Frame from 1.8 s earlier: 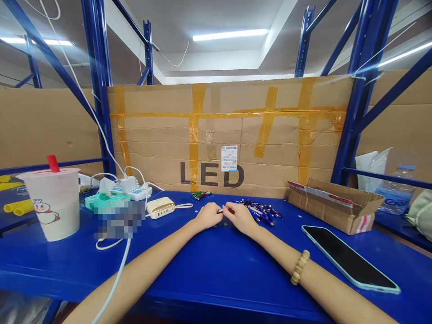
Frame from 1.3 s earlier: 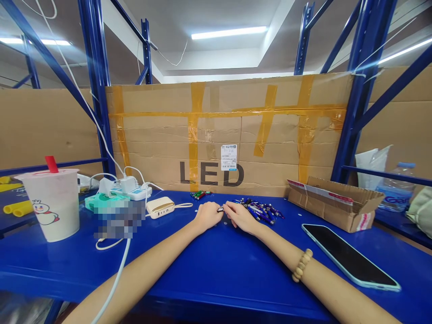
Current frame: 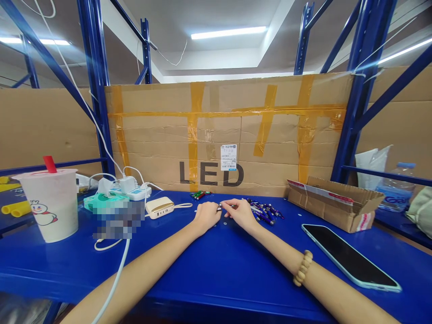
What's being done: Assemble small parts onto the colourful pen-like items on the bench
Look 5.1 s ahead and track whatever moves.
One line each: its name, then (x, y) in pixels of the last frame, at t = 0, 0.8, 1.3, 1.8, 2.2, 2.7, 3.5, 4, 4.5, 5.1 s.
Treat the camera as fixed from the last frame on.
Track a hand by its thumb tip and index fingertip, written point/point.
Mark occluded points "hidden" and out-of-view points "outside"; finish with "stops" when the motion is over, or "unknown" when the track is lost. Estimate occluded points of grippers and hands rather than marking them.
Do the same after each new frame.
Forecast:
black pen barrel with silver tip: (219, 209) (218, 209) (226, 212) (231, 218) (236, 223) (234, 225) hidden hidden hidden hidden
left hand: (219, 209)/(216, 215) (218, 212)/(218, 211) (231, 215)/(227, 215) (238, 222)/(233, 217) (241, 230)/(232, 224) (233, 213)/(228, 209) (221, 202)/(219, 212) (209, 205)/(207, 202) (207, 203)/(202, 200) (206, 203)/(211, 205)
right hand: (222, 203)/(220, 205) (229, 204)/(229, 208) (240, 207)/(237, 206) (240, 206)/(236, 201) (237, 202)/(238, 206) (235, 216)/(238, 219) (227, 218)/(229, 216) (234, 218)/(229, 212) (230, 211)/(227, 209) (231, 210)/(226, 209)

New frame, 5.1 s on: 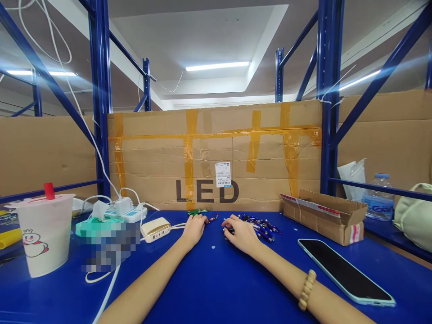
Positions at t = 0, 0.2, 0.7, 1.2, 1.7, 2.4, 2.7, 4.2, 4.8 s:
red pen barrel: (211, 220) (214, 221) (213, 221) (214, 221) (213, 222) (213, 222) (211, 216) (220, 229) hidden
red pen barrel: hidden hidden hidden hidden hidden hidden hidden (230, 223) (223, 217)
left hand: (203, 222)/(208, 224) (202, 222)/(208, 220) (205, 222)/(204, 222) (205, 222)/(206, 222) (207, 223)/(206, 224) (208, 223)/(206, 224) (205, 212)/(206, 215) (228, 229)/(216, 238) (219, 219)/(222, 216)
right hand: (228, 228)/(223, 228) (227, 227)/(223, 227) (227, 214)/(226, 222) (233, 209)/(242, 222) (230, 212)/(242, 225) (233, 241)/(230, 236) (225, 231)/(224, 227) (225, 215)/(223, 219) (226, 220)/(223, 215)

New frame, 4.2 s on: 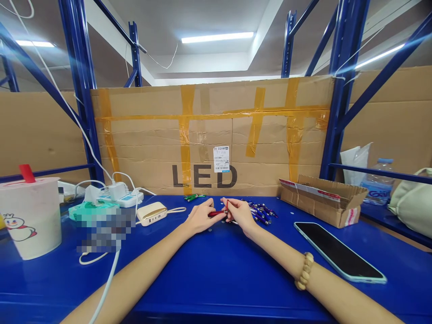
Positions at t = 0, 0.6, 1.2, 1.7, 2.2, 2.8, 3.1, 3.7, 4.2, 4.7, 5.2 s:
red pen barrel: (227, 207) (220, 201) (218, 205) (217, 207) (217, 205) (222, 206) (220, 204) (219, 209) stops
left hand: (224, 213)/(213, 221) (215, 204)/(220, 201) (214, 202)/(215, 209) (214, 201)/(215, 207) (217, 210)/(219, 211) (217, 207)/(220, 207) (217, 205)/(220, 206) (216, 205)/(217, 207) (215, 203)/(212, 212) stops
right hand: (222, 199)/(220, 203) (223, 204)/(220, 199) (219, 210)/(213, 203) (218, 206)/(216, 211) (218, 202)/(218, 204) (219, 208)/(219, 207) (220, 204)/(219, 205) (217, 211)/(216, 210) (215, 214)/(216, 210) (217, 212)/(217, 215) (219, 215)/(222, 221)

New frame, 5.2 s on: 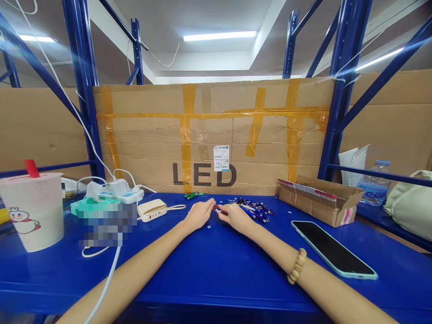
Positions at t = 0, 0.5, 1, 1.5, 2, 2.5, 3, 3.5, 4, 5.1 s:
red pen barrel: hidden hidden hidden (215, 203) (216, 205) (220, 203) (220, 208) stops
left hand: (214, 202)/(215, 208) (215, 202)/(216, 207) (216, 205)/(219, 200) (216, 202)/(217, 199) (221, 208)/(222, 201) (221, 205)/(221, 210) (220, 203)/(220, 213) (222, 215)/(224, 213) (212, 212)/(220, 213) (208, 208)/(211, 203)
right hand: (219, 213)/(221, 219) (219, 207)/(221, 215) (221, 203)/(218, 209) (233, 202)/(228, 198) (221, 202)/(218, 205) (221, 198)/(221, 202) (223, 196)/(223, 200) (227, 193)/(226, 198) (223, 195)/(223, 201) (216, 219)/(215, 220)

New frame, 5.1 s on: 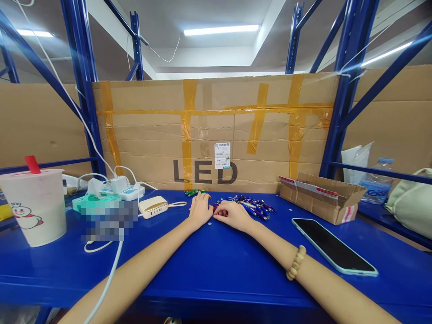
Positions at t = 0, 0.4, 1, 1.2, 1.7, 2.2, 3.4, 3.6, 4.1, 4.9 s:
green pen barrel with silver tip: hidden hidden hidden hidden hidden hidden (201, 201) (201, 200) (206, 211) (208, 208)
left hand: (209, 205)/(212, 200) (211, 206)/(206, 201) (204, 203)/(194, 195) (204, 203)/(196, 198) (205, 204)/(198, 198) (200, 200)/(197, 189) (194, 200)/(198, 201) (197, 199)/(201, 197) (205, 213)/(206, 214) (206, 212)/(208, 210)
right hand: (217, 216)/(216, 217) (227, 211)/(225, 212) (221, 213)/(220, 214) (222, 213)/(222, 215) (226, 211)/(227, 213) (227, 211)/(226, 211) (230, 211)/(227, 209) (228, 209)/(226, 208) (210, 221)/(211, 216) (212, 212)/(210, 208)

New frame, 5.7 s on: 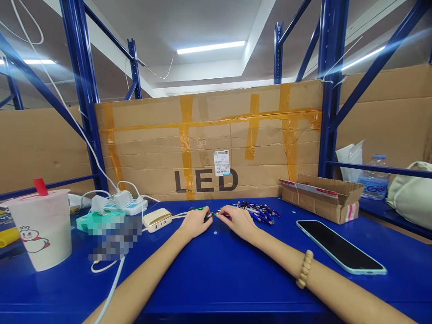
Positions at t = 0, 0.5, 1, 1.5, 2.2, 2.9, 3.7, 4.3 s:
green pen barrel with silver tip: (211, 214) (210, 222) stops
left hand: (211, 217)/(209, 216) (204, 221)/(208, 219) (196, 218)/(206, 218) (196, 216)/(201, 220) stops
right hand: (218, 214)/(220, 217) (220, 222)/(221, 224) stops

